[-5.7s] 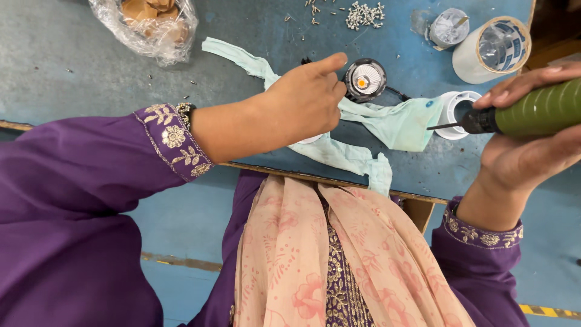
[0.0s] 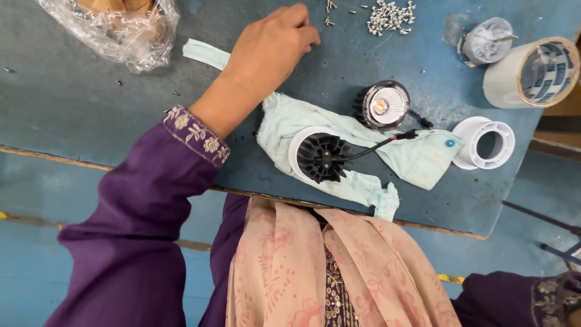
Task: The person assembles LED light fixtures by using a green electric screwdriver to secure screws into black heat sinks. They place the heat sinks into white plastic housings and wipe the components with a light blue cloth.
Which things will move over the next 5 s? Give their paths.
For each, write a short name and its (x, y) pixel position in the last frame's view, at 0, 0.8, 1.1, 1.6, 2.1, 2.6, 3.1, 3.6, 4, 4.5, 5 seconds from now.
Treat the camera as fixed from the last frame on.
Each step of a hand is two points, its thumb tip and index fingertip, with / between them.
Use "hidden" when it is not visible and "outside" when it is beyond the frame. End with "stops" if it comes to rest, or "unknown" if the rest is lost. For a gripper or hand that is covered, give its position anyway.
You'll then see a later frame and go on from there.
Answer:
green electric screwdriver: hidden (523, 182) (544, 193) (515, 181) (473, 161) (439, 168) (418, 171) (411, 165) (410, 146) (533, 166) outside
black finned LED heat sink: (322, 157) (322, 157) (322, 157) (322, 157) (322, 157) (322, 157) (322, 157) (321, 170) (321, 170) (321, 176) (342, 194)
white plastic housing: (304, 154) (304, 154) (304, 154) (304, 154) (304, 154) (304, 154) (304, 154) (309, 172) (312, 171) (315, 171) (322, 175)
left hand: (309, 46)/(312, 40) (289, 174)/(297, 168) (288, 172)/(295, 165) (286, 172)/(280, 153) (284, 175)/(265, 151) (271, 188)/(265, 160) (283, 198)/(265, 155) (322, 193)/(313, 148) (323, 191)/(314, 147) (327, 198)/(323, 150) unknown
right hand: (580, 225)/outside (571, 209)/outside (568, 216)/outside (541, 192)/(575, 199) (547, 191)/(531, 184) (551, 222)/(514, 185) (534, 240)/(492, 184) (521, 207)/(479, 167) (482, 163)/(474, 149) (558, 187)/(543, 177) outside

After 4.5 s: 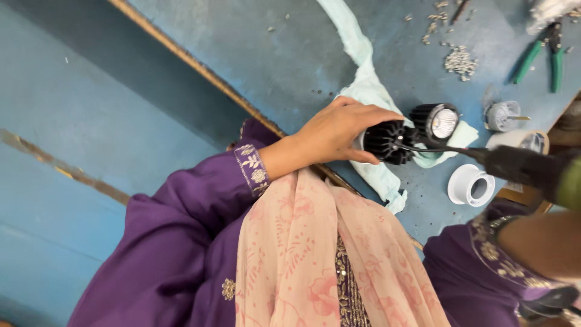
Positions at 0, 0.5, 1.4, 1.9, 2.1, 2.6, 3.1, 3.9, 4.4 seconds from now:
green electric screwdriver: (567, 180) (546, 245) (492, 147) (558, 154) (574, 160) outside outside outside outside
black finned LED heat sink: (388, 141) (424, 155) (424, 155) (424, 155) (424, 155) (424, 155) (424, 155) (415, 147) (397, 139)
right hand: outside/(568, 191) (577, 263)/(563, 255) (539, 177)/(523, 176) outside outside outside outside outside outside

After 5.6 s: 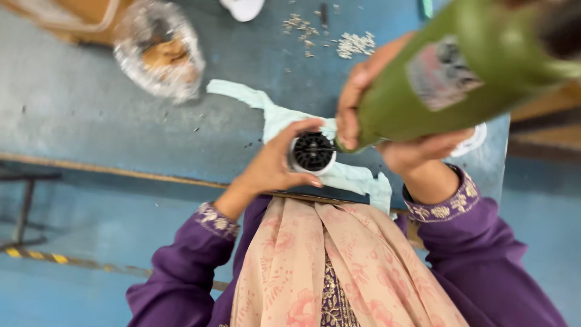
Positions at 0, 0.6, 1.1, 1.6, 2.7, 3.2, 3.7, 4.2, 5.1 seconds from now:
green electric screwdriver: (436, 82) (484, 91) (488, 79) (542, 110) (499, 54) (490, 56) (495, 68) (504, 74) (488, 84)
black finned LED heat sink: (312, 151) (329, 146) (330, 146) (308, 147) (342, 139) (344, 135) (349, 133) (352, 134) (355, 135)
white plastic housing: (311, 159) hidden hidden (323, 161) hidden hidden hidden hidden hidden
left hand: (318, 183)/(316, 121) (351, 164)/(335, 123) (350, 167)/(335, 122) (318, 176)/(318, 128) (351, 169)/(345, 109) (357, 169)/(337, 96) (359, 168)/(338, 96) (360, 168)/(339, 97) (358, 166)/(340, 101)
right hand: (472, 142)/(368, 81) (569, 129)/(441, 51) (579, 96)/(459, 38) outside outside/(531, 42) outside/(493, 36) outside/(494, 44) outside/(507, 43) outside/(475, 67)

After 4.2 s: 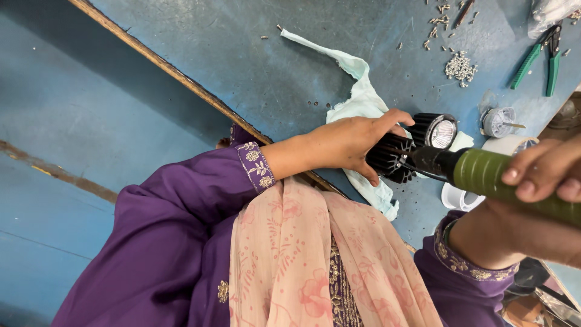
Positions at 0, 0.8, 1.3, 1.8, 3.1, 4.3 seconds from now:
green electric screwdriver: (504, 177) (500, 175) outside outside outside outside
black finned LED heat sink: (392, 157) (390, 157) (381, 151) (371, 102) outside hidden
white plastic housing: hidden hidden (361, 158) (354, 132) outside hidden
light blue cloth: (360, 109) (360, 109) (360, 109) (360, 109) (357, 118) (368, 132)
left hand: (375, 185)/(409, 121) (374, 184)/(404, 124) (359, 181)/(400, 132) (373, 107)/(373, 77) outside outside
right hand: outside/(565, 189) outside/(540, 192) outside (579, 274)/outside (341, 153)/(349, 143) (377, 178)/(381, 178)

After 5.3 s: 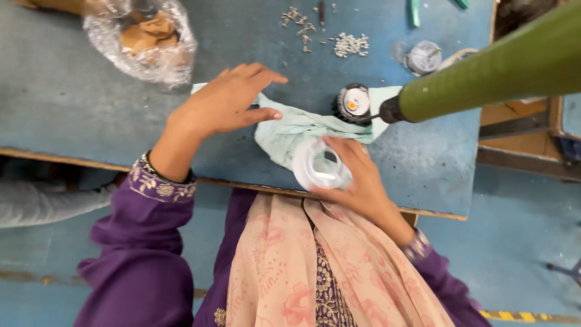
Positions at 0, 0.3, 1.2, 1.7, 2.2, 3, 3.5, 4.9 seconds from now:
black finned LED heat sink: (352, 104) (352, 104) (352, 104) (352, 104) (352, 77) (225, 55) (276, 116) (309, 132)
white plastic housing: (321, 166) (302, 138) (300, 128) stops
left hand: (278, 118)/(283, 80) (283, 161)/(279, 103) (311, 165)/(295, 104) (341, 133)/(350, 76) (351, 103)/(346, 49) (215, 61)/(227, 41) (272, 134)/(277, 88) (302, 162)/(316, 96)
right hand: (318, 191)/(328, 140) (299, 169)/(312, 115) (344, 158)/(345, 156) (357, 151)/(377, 121) (370, 146)/(380, 125) (327, 140)/(334, 111) (338, 149)/(348, 126) (334, 154)/(347, 123)

